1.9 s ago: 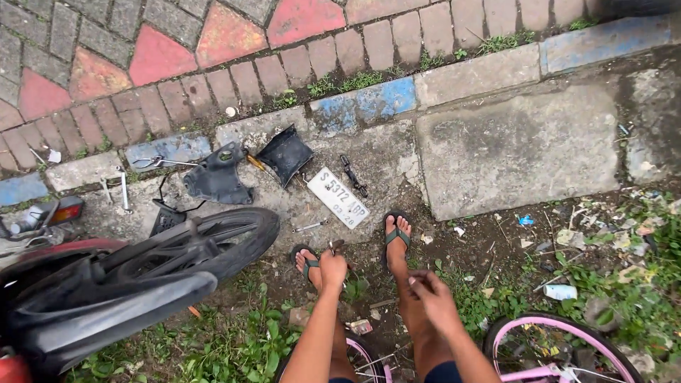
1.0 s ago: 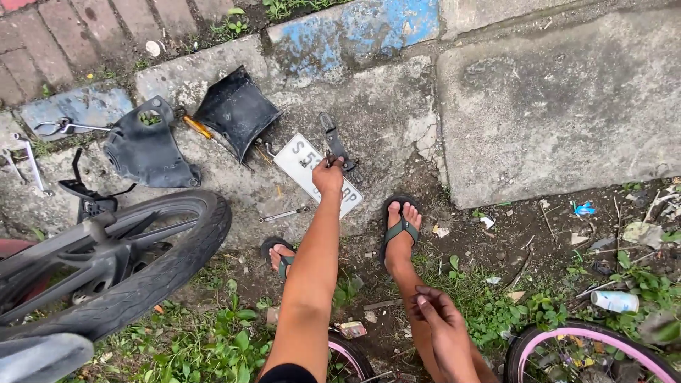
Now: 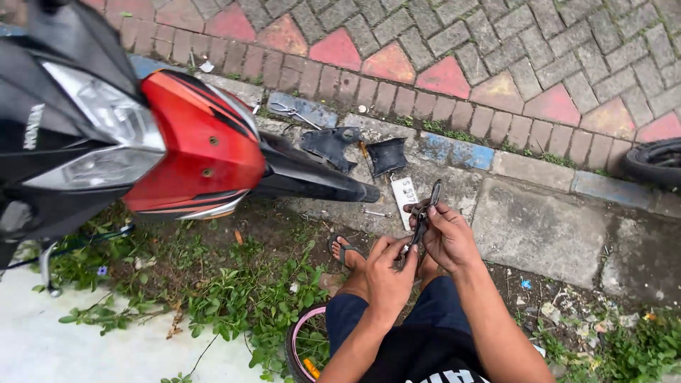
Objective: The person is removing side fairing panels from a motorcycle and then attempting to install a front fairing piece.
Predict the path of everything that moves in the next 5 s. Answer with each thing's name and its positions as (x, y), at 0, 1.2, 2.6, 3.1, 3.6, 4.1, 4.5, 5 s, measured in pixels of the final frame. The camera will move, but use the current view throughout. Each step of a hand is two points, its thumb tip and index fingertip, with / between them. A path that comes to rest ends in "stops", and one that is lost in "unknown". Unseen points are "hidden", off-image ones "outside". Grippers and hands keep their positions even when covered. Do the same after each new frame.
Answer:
black metal license plate bracket: (422, 221) (231, 183) (221, 157) (219, 157) (221, 158) (224, 159) (217, 158) (217, 154)
left hand: (413, 247)/(412, 239) (217, 208)/(212, 204) (214, 176)/(202, 183) stops
right hand: (429, 211)/(421, 207) (243, 174)/(243, 163) (228, 145)/(231, 137) (226, 145)/(229, 137) (229, 146)/(232, 138) (231, 145)/(245, 130) (222, 146)/(228, 140) (232, 138)/(236, 131)

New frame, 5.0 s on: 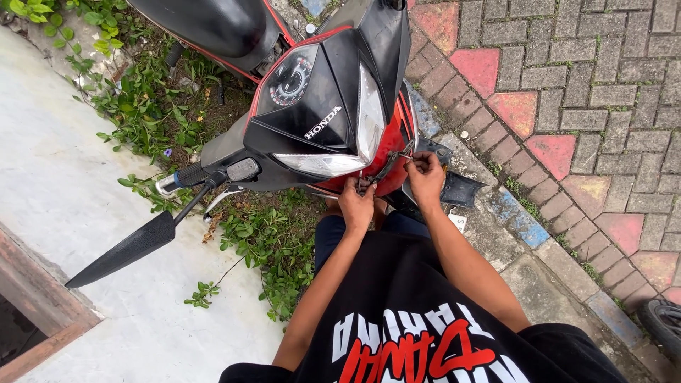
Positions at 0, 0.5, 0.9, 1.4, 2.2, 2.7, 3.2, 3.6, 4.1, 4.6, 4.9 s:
small silver wrench: (359, 182) (358, 182) (357, 182) (357, 181) (360, 187) (357, 187) (354, 186) (353, 187) (352, 191) (352, 200) (352, 198)
right hand: (409, 162)/(415, 157) (400, 167)/(407, 162) (395, 161)/(402, 158) (394, 168)/(405, 161) (377, 183)/(378, 183) (376, 186)/(380, 179) (373, 188)/(381, 182) (374, 188)/(381, 181) (376, 188)/(377, 182) (370, 187)/(375, 182) (371, 189)/(376, 183)

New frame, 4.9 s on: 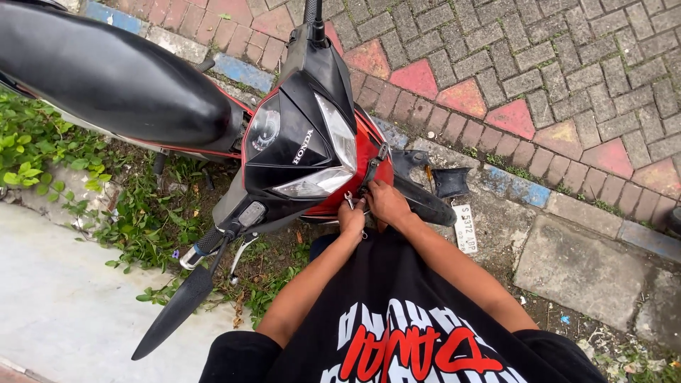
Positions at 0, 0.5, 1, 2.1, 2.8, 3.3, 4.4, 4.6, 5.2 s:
small silver wrench: (355, 214) (354, 199) stops

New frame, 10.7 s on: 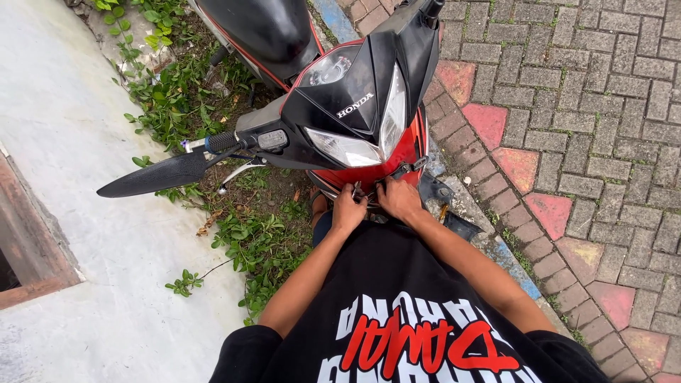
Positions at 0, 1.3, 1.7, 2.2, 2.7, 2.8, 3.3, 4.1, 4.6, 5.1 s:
small silver wrench: (355, 193) (365, 178) stops
left hand: (366, 197)/(359, 192) (370, 183)/(384, 178) stops

